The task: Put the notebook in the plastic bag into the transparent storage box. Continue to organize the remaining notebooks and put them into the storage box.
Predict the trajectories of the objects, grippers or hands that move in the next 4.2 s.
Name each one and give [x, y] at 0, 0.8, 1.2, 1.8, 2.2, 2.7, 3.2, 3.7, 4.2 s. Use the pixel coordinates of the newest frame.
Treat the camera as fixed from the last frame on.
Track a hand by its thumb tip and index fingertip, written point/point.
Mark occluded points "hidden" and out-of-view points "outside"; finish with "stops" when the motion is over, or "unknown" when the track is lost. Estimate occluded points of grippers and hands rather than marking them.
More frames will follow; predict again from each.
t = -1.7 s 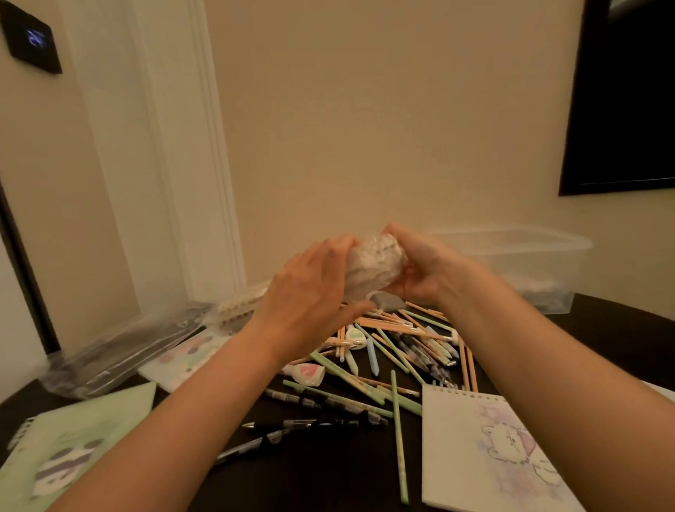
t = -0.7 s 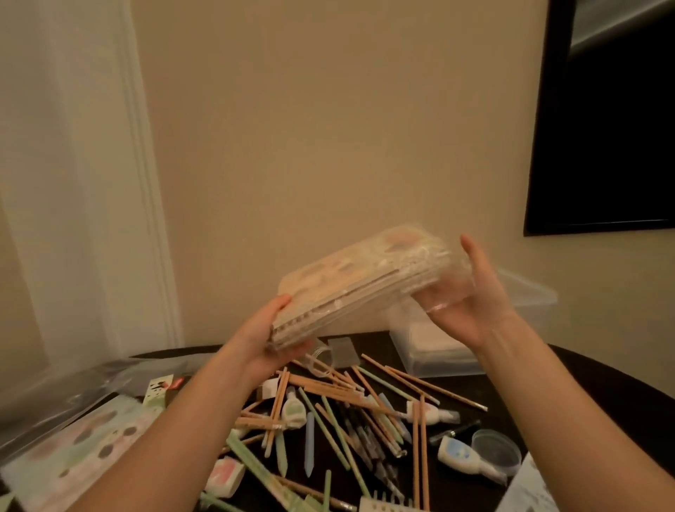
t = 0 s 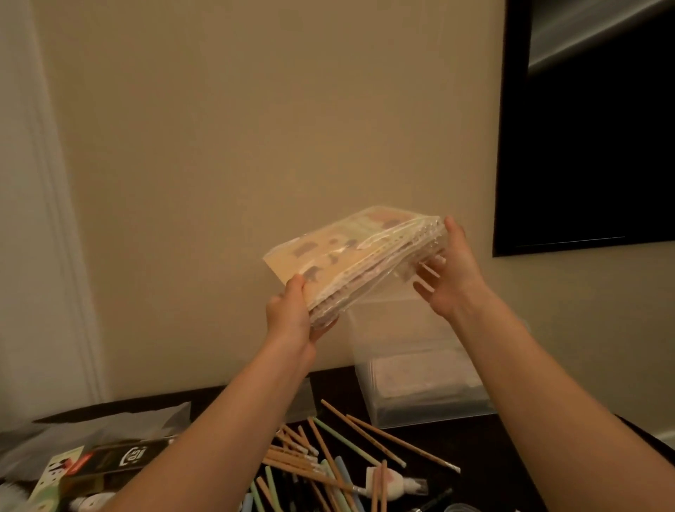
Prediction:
stack of notebooks in a plastic bag: [356, 259] [414, 291] [417, 308] [433, 354] [433, 363] stops
left hand: [306, 275]/[317, 282] [386, 284]/[379, 288] [393, 312]/[396, 318] [401, 346]/[387, 349] [399, 330]/[389, 340] [412, 317]/[400, 327] [392, 332]/[381, 333] outside/[292, 491] outside
right hand: [439, 217]/[413, 235] [466, 276]/[472, 305] [445, 309]/[479, 330] [464, 346]/[482, 355] [463, 327]/[488, 353] [457, 302]/[466, 312] [404, 331]/[406, 330] [356, 501]/[357, 488] outside

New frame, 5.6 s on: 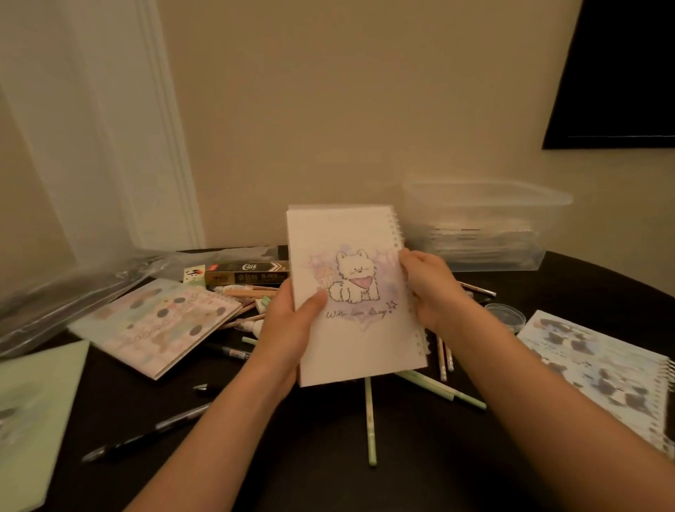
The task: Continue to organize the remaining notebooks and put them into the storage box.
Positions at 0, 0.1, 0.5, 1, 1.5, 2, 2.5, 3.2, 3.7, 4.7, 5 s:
white and lilac dog notebook: [353, 293] [346, 291] [353, 269] [394, 267] [411, 351] [446, 388] [437, 368] [367, 292] [291, 297] [213, 285] [213, 250]
pale blue cartoon notebook: [596, 369] [596, 369] [596, 369] [596, 369] [596, 369] [583, 385] [552, 323] [485, 242] [354, 269] [312, 290] [325, 302]
left hand: [323, 287]/[317, 268] [306, 286]/[306, 271] [308, 272]/[272, 255] [395, 257]/[402, 265] [382, 339]/[361, 313] [412, 374]/[395, 344] [399, 350]/[384, 333] [331, 279]/[330, 264] [274, 282]/[275, 260] [258, 286]/[277, 272] [264, 316]/[257, 271]
right hand: [398, 251]/[382, 267] [386, 259]/[371, 263] [385, 257]/[382, 244] [388, 319]/[384, 280] [532, 357]/[515, 353] outside/[581, 408] [652, 370]/[649, 345] [482, 257]/[493, 248] [281, 264]/[326, 241] [237, 254]/[231, 222] [331, 243]/[350, 229]

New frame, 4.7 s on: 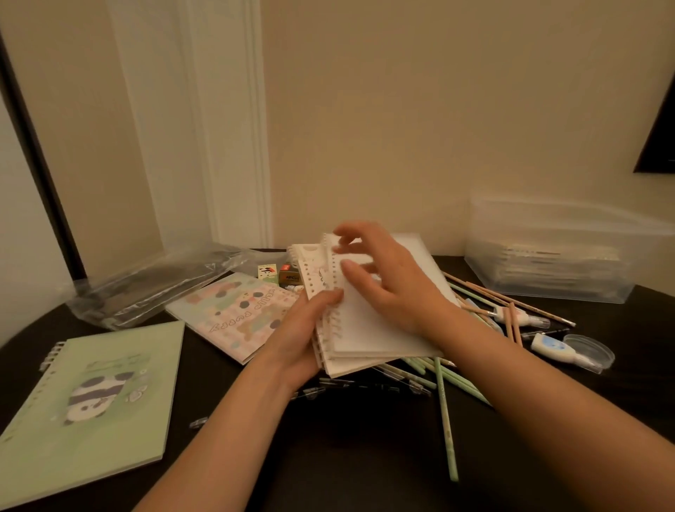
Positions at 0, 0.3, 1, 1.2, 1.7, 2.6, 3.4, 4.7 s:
white and lilac dog notebook: [314, 285] [322, 253] [371, 348] [373, 350] hidden hidden hidden hidden
pale blue cartoon notebook: [385, 299] [397, 314] [380, 356] [382, 357] [363, 318] [220, 238] [224, 246] [321, 344]
pastel Hello Puppy notebook: [237, 314] [237, 314] [237, 314] [237, 314] [237, 314] [237, 314] [330, 233] [331, 271]
left hand: [347, 290]/[360, 278] [353, 319]/[349, 276] [340, 328]/[334, 291] [339, 329]/[329, 295] [315, 285]/[327, 289] [201, 250]/[209, 247] [206, 257]/[211, 252] [304, 279]/[310, 275]
right hand: [339, 259]/[332, 229] [417, 256]/[432, 243] [421, 279]/[441, 251] [413, 303]/[434, 268] [384, 271]/[389, 264] [291, 296]/[305, 300] [378, 198]/[371, 206] [308, 308]/[299, 299]

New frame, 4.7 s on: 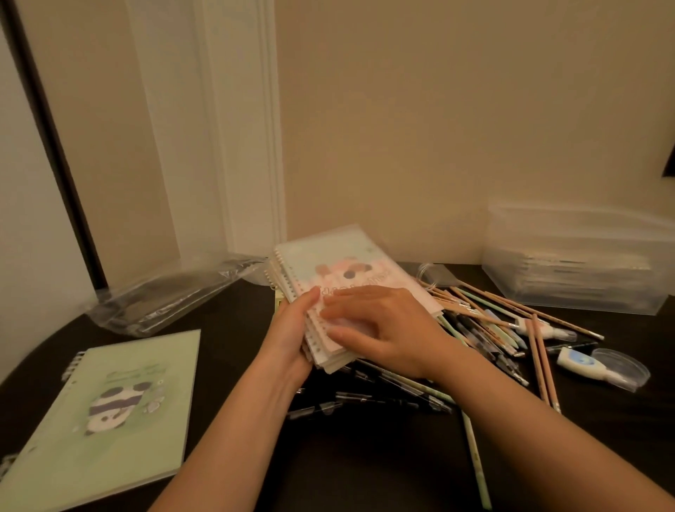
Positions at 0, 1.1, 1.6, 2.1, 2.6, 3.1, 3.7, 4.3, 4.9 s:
pale blue cartoon notebook: [337, 357] [296, 314] [301, 265] [311, 378] [278, 220] hidden hidden hidden hidden
pastel Hello Puppy notebook: [348, 283] [354, 262] [378, 272] [345, 301] [220, 289] [132, 304] [113, 305] [123, 260] [223, 246]
green panda notebook: [114, 412] [114, 412] [114, 412] [114, 412] [114, 412] [114, 412] [123, 426] [168, 349] [350, 261]
left hand: [319, 291]/[326, 286] [262, 288]/[255, 282] [290, 272]/[285, 254] [325, 286]/[325, 274] [210, 281]/[208, 263] [123, 306]/[143, 303] [111, 307]/[133, 300] [125, 260]/[142, 252] [219, 244]/[227, 243]
right hand: [326, 322]/[315, 312] [443, 232]/[440, 214] [414, 168]/[417, 187] [361, 205]/[352, 206] [335, 242]/[335, 227] [215, 358]/[217, 341] [153, 367]/[177, 362] [229, 313]/[215, 313] [392, 256]/[386, 249]

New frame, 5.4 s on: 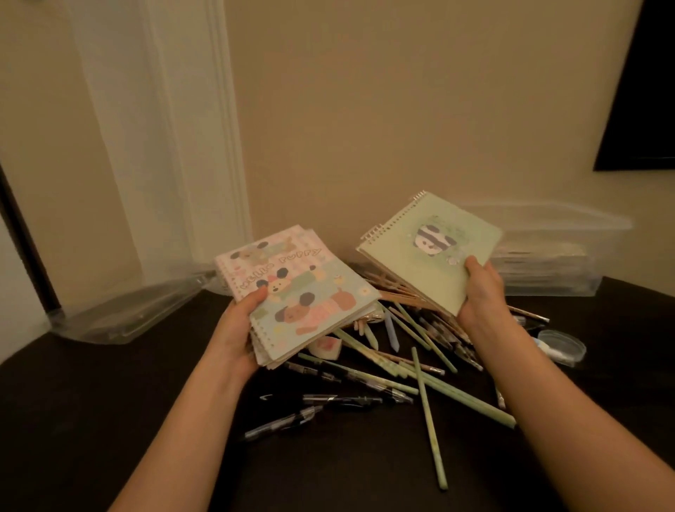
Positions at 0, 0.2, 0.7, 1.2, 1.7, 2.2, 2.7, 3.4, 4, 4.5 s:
pastel Hello Puppy notebook: [295, 290] [322, 304] [286, 286] [286, 401] [343, 247] hidden hidden hidden hidden hidden
green panda notebook: [432, 248] [419, 261] [363, 317] [358, 336] [353, 419] [364, 477] [368, 501] [361, 447] [360, 488] [367, 460]
left hand: [273, 291]/[275, 283] [299, 300]/[300, 288] [306, 293]/[329, 295] [324, 316]/[309, 279] [316, 336]/[295, 299] [340, 394]/[304, 311] [307, 319]/[311, 284] [315, 307]/[303, 278] [284, 271]/[315, 277] [295, 240]/[306, 257]
right hand: [466, 259]/[461, 248] [450, 268]/[442, 259] [397, 295]/[392, 257] [386, 304]/[376, 289] [372, 370]/[375, 325] [399, 316]/[402, 271] [410, 290]/[414, 249] [408, 241]/[406, 222] [389, 287]/[401, 265] [396, 278]/[396, 261]

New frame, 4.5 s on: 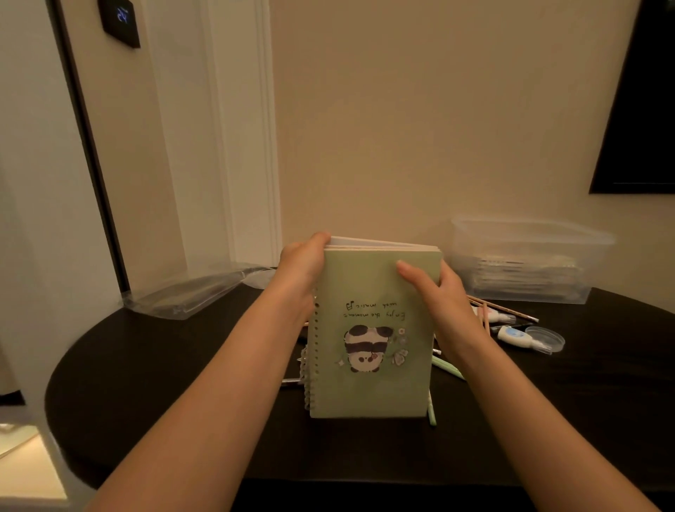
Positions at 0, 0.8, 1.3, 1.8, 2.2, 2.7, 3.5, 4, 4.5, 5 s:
green panda notebook: [372, 336] [369, 334] [375, 298] [383, 247] [382, 251] [367, 279] [360, 246] [358, 253] [377, 236] [444, 194]
empty clear plastic bag: [190, 292] [190, 292] [190, 292] [190, 292] [190, 292] [190, 292] [190, 292] [187, 286] [238, 221] [328, 197]
left hand: [328, 234]/[335, 247] [347, 299]/[341, 285] [363, 275]/[340, 268] [341, 256]/[340, 260] [335, 251]/[337, 254] [319, 263]/[323, 265] [260, 271]/[254, 264] [222, 289]/[215, 280] [241, 223]/[234, 220] [305, 185]/[302, 185]
right hand: [398, 261]/[399, 250] [385, 275]/[394, 256] [401, 237]/[418, 230] [425, 227]/[438, 236] [420, 243]/[427, 251] [414, 268]/[397, 271] [383, 252]/[389, 251] [378, 257]/[385, 257] [396, 245]/[402, 246] [466, 213]/[468, 217]

